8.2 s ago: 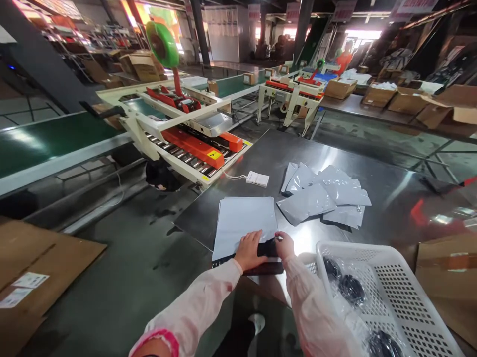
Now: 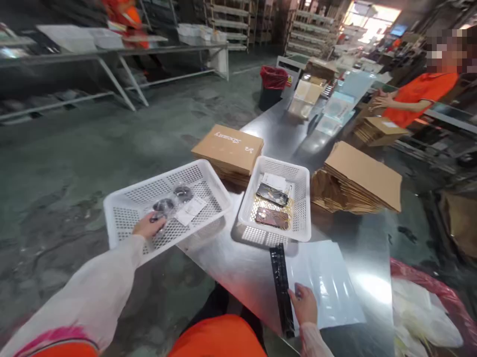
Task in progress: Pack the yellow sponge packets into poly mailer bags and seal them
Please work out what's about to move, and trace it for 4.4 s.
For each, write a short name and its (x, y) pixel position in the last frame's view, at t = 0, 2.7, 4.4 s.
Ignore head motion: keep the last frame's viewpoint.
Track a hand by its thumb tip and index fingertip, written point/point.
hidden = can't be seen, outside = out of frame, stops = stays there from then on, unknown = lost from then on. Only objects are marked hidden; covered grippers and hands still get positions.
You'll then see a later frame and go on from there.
white poly mailer bag with black lining: (316, 286) (351, 342) (324, 327)
left hand: (167, 217)/(161, 214) outside/(346, 356) (296, 294)/(304, 276)
right hand: (291, 286)/(293, 286) (377, 318)/(362, 309) (339, 353)/(341, 355)

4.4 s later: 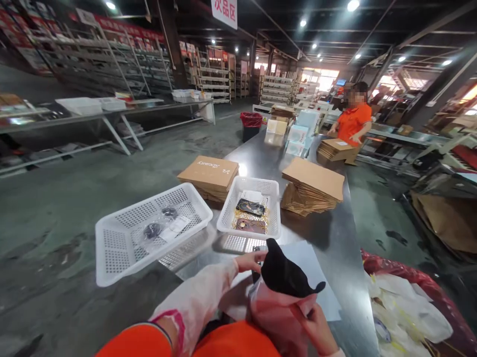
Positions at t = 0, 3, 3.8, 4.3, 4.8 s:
white poly mailer bag with black lining: (283, 296) (278, 298) (275, 299) (270, 294) (266, 289)
left hand: (261, 274)/(269, 261) (303, 263)/(304, 262) (304, 261)/(303, 266) unknown

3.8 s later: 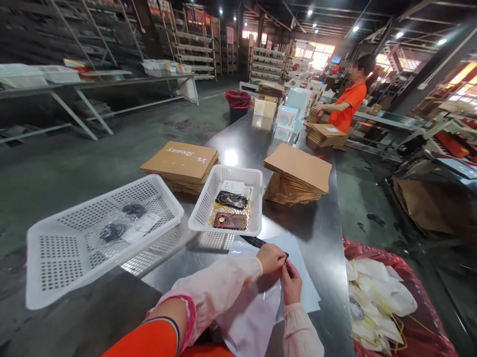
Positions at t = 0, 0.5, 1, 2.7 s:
white poly mailer bag with black lining: (251, 300) (247, 295) (242, 290) (235, 300)

